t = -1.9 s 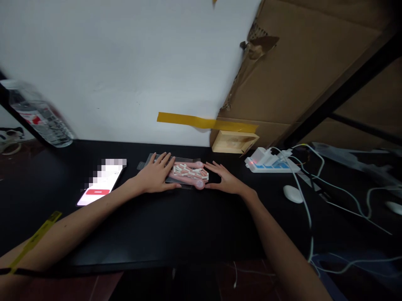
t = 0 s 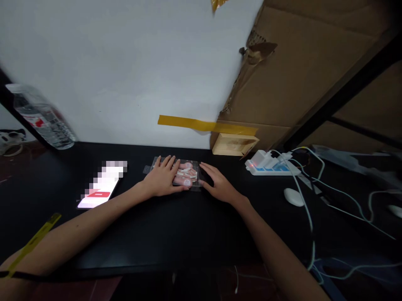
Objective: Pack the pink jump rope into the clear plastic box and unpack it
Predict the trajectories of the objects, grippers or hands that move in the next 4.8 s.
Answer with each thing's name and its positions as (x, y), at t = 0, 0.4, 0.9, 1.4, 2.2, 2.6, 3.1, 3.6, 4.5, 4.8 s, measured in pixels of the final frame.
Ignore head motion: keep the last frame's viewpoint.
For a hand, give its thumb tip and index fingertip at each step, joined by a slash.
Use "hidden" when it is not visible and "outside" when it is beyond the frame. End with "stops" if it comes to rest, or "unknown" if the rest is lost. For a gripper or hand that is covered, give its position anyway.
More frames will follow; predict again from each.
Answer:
pink beaded jump rope: (182, 175) (181, 175) (180, 175) (181, 175) (182, 175) (184, 175) (187, 175) stops
clear plastic box: (177, 174) (176, 174) (176, 174) (176, 174) (177, 174) (184, 176) (188, 175) (190, 176) stops
left hand: (187, 188)/(181, 161) (187, 190)/(182, 160) (185, 189)/(186, 161) (186, 190)/(185, 164) (182, 189)/(185, 164) (179, 168)/(176, 166) (170, 181)/(176, 167) (173, 182)/(177, 166) stops
right hand: (201, 182)/(199, 164) (196, 195)/(192, 172) (201, 185)/(200, 165) (192, 200)/(194, 169) (192, 190)/(195, 169) (201, 178)/(198, 168) (203, 188)/(201, 167) (205, 185)/(202, 166) stops

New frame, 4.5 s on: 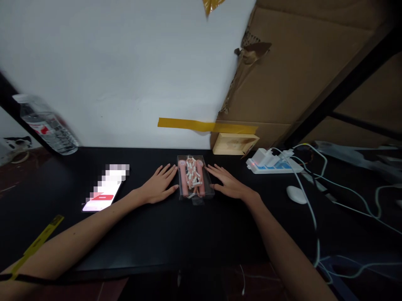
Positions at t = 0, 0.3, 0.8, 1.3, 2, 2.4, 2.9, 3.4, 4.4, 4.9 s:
clear plastic box: (193, 176) (193, 177) (193, 177) (193, 177) (188, 177) (183, 172) (180, 174) stops
right hand: (209, 185)/(204, 167) (207, 186)/(204, 167) (207, 186)/(205, 167) (208, 185)/(205, 166) (209, 183)/(209, 163) (206, 184)/(202, 174) (205, 190)/(201, 170) (203, 192)/(201, 172) (199, 183)/(196, 175) (201, 179)/(198, 176)

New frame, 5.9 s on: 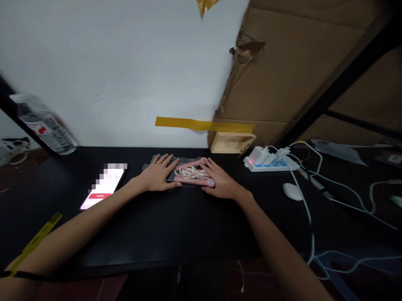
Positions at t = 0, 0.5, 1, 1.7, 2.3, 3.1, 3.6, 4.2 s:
pink beaded jump rope: (193, 173) (196, 175) (210, 168) (215, 169) (192, 177) (186, 179) stops
clear plastic box: (176, 171) (178, 173) (177, 166) (175, 157) (180, 156) (182, 152) stops
right hand: (204, 187)/(199, 161) (201, 186)/(196, 168) (214, 180)/(210, 163) (217, 181)/(219, 165) (195, 191)/(192, 169) (198, 190)/(193, 166) (193, 187)/(193, 162) (190, 187)/(195, 166)

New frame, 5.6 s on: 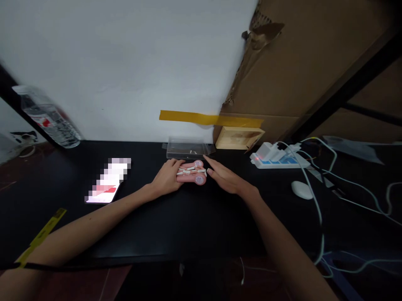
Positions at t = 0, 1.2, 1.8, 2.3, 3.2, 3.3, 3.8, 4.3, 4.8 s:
left hand: (183, 179)/(186, 163) (194, 179)/(200, 179) (195, 181)/(207, 182) (194, 179)/(209, 180) (195, 181)/(210, 183) (194, 181)/(210, 183) (192, 180)/(205, 180) (180, 177)/(185, 158) (194, 188)/(192, 167)
right hand: (206, 170)/(203, 155) (189, 150)/(179, 152) (196, 148)/(171, 156) unknown

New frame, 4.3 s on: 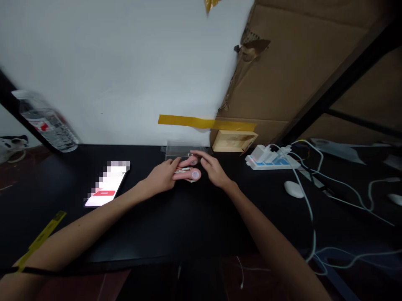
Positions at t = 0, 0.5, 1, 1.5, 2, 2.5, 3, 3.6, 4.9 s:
pink beaded jump rope: (185, 171) (189, 178) (190, 178) (189, 178) (191, 177) (191, 176) (192, 177) (192, 177) (212, 172)
clear plastic box: (186, 150) (186, 150) (186, 150) (186, 150) (186, 150) (186, 150) (186, 150) (186, 150) (170, 161)
left hand: (179, 179)/(184, 161) (193, 190)/(191, 169) (192, 189)/(191, 170) (188, 187)/(189, 168) (192, 187)/(190, 168) (189, 188)/(185, 167) (189, 187)/(189, 169) (188, 188)/(190, 164) (175, 164)/(173, 153)
right hand: (201, 157)/(191, 152) (197, 182)/(192, 166) (195, 180)/(193, 163) (198, 185)/(197, 164) (195, 187)/(196, 162) (201, 183)/(197, 163) (202, 183)/(202, 162) (193, 188)/(189, 169) (217, 184)/(215, 161)

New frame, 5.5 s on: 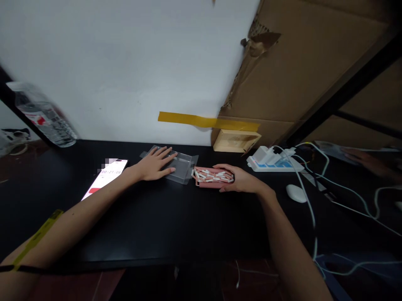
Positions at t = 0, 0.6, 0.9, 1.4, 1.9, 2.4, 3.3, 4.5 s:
pink beaded jump rope: (214, 176) (213, 181) (211, 183) (209, 183) (195, 172) (194, 173) (186, 174) (188, 177)
clear plastic box: (170, 165) (169, 165) (171, 164) (171, 171) (178, 171) (175, 170) (177, 172) (181, 175)
left hand: (174, 170)/(176, 154) (176, 181)/(176, 152) (176, 178)/(175, 152) (171, 189)/(179, 159) (188, 190)/(186, 158) (185, 188)/(183, 157) (187, 192)/(187, 160) (193, 195)/(191, 164)
right hand: (219, 191)/(212, 167) (226, 193)/(213, 170) (224, 195)/(209, 172) (220, 194)/(208, 172) (201, 182)/(202, 160) (216, 184)/(213, 162) (199, 184)/(196, 169) (198, 187)/(196, 169)

